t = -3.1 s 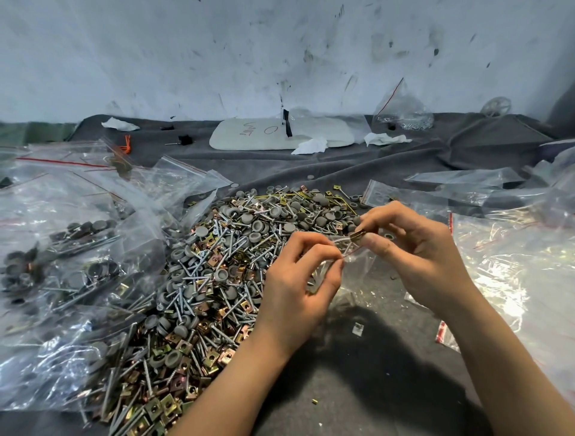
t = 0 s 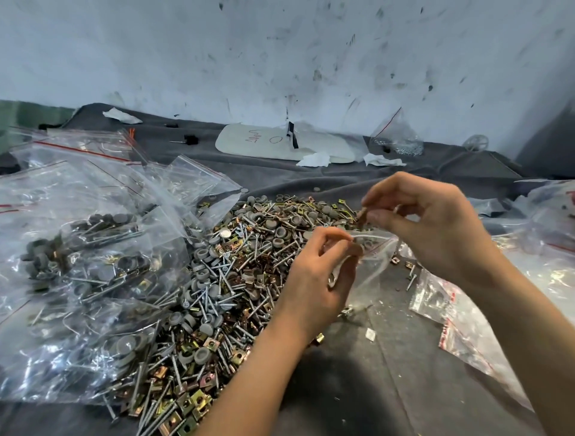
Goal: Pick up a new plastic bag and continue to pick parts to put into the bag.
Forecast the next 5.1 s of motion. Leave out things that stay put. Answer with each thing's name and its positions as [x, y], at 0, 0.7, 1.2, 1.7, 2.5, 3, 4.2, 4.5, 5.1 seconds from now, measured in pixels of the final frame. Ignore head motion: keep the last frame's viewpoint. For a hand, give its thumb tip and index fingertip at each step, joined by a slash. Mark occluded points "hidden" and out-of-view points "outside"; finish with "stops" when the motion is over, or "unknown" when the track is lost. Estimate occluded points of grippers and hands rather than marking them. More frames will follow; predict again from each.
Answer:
small clear zip bag with red stripe: [364, 270] [369, 269] [362, 279] [355, 287] [361, 266] [362, 266] [366, 265] [368, 266] [361, 265]
round grey cap: [225, 234] [225, 234] [225, 234] [249, 207] hidden hidden hidden hidden hidden
copper-coloured square clip nut: [409, 265] [409, 265] [409, 265] [409, 265] [409, 265] hidden hidden [405, 211] hidden
right hand: [358, 218]/[360, 209] [359, 214]/[357, 193] [244, 220]/[233, 218] [252, 209]/[248, 204] [400, 250]/[397, 246] [397, 255]/[395, 249] [410, 268]/[405, 261] [401, 207]/[407, 200] [398, 220]/[394, 221]

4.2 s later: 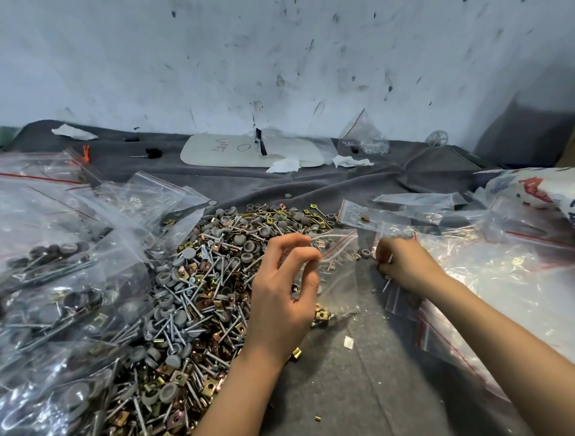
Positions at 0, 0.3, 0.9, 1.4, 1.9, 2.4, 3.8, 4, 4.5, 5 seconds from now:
small clear zip bag with red stripe: [334, 274] [336, 276] [330, 275] [317, 268] [326, 273] [327, 280] [375, 271] [369, 277] [343, 301] [345, 299]
round grey hollow cap: [365, 253] [365, 253] [365, 253] [345, 250] [318, 217] hidden hidden hidden hidden hidden
left hand: [313, 263]/[319, 256] [315, 264]/[320, 257] [304, 260]/[310, 251] [290, 247]/[295, 240] [309, 255]/[310, 247] [313, 257]/[311, 256] [355, 249]/[365, 253] [334, 242]/[353, 249] [232, 323]/[242, 296] [226, 316]/[227, 304]
right hand: [383, 268]/[378, 262] [366, 210]/[370, 203] [365, 223]/[361, 224] [341, 253]/[340, 245] [315, 219]/[321, 208] [282, 204]/[277, 203] [346, 281]/[327, 276] [364, 291]/[344, 286] [361, 300]/[357, 293] [356, 294]/[355, 293]

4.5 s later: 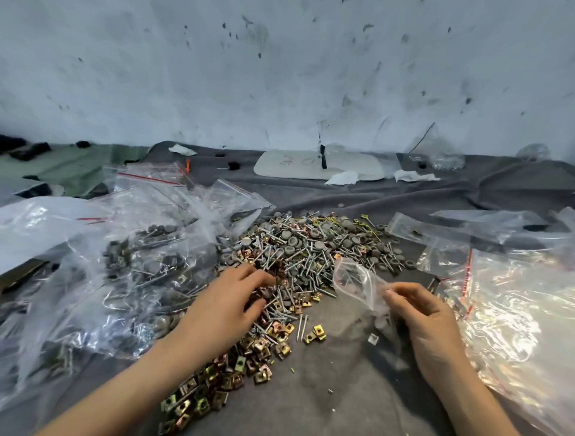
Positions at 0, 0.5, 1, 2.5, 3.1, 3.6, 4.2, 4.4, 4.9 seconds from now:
small clear zip bag with red stripe: [367, 297] [370, 297] [392, 294] [376, 304] [376, 306] [373, 308] [375, 306] [375, 307] [376, 312]
left hand: [269, 298]/[280, 278] [267, 293]/[269, 284] [274, 291]/[268, 287] [277, 248]/[279, 234] [354, 268]/[355, 262] [343, 258]/[344, 263] [295, 236]/[290, 232] [292, 238]/[290, 234] [366, 281]/[369, 273]
right hand: [384, 298]/[382, 292] [382, 294]/[381, 292] [403, 290]/[403, 289] [396, 295]/[387, 290] [395, 293]/[385, 289] stops

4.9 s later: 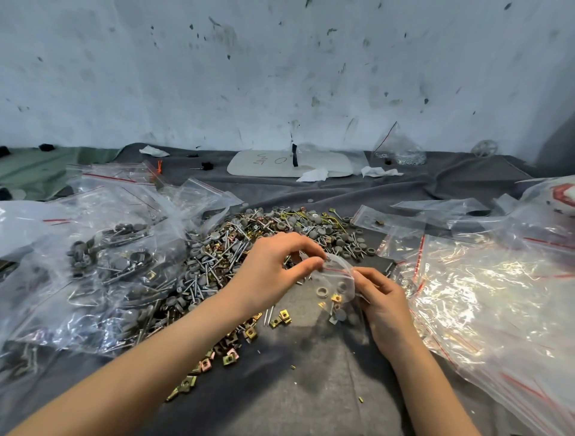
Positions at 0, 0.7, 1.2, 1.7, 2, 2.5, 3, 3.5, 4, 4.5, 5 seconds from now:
small clear zip bag with red stripe: [334, 292] [333, 288] [335, 289] [312, 272] [303, 277] [304, 282] [336, 297] [339, 302] [341, 307] stops
left hand: [321, 262]/[325, 255] [268, 236]/[266, 230] [324, 256]/[327, 259] [328, 239]/[312, 241] [324, 241]/[306, 250] [305, 254]/[307, 251] [305, 269]/[318, 244] [312, 272]/[302, 275] [336, 274]/[331, 274] [337, 275]/[334, 276] [340, 275]/[334, 278]
right hand: [349, 273]/[340, 271] [347, 274]/[342, 273] [349, 273]/[340, 271] [366, 260]/[341, 262] [351, 269]/[334, 264] [334, 255]/[328, 246] [364, 258]/[357, 261] [374, 263]/[372, 266] [337, 276]/[336, 273] [336, 281]/[335, 276] [342, 281]/[345, 281]

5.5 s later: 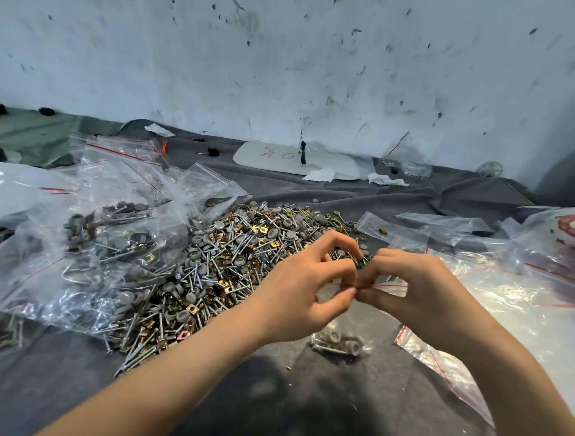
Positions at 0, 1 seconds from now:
left hand: [358, 292]/[350, 291] [371, 306]/[361, 307]
right hand: [351, 301]/[353, 297] [373, 312]/[382, 309]

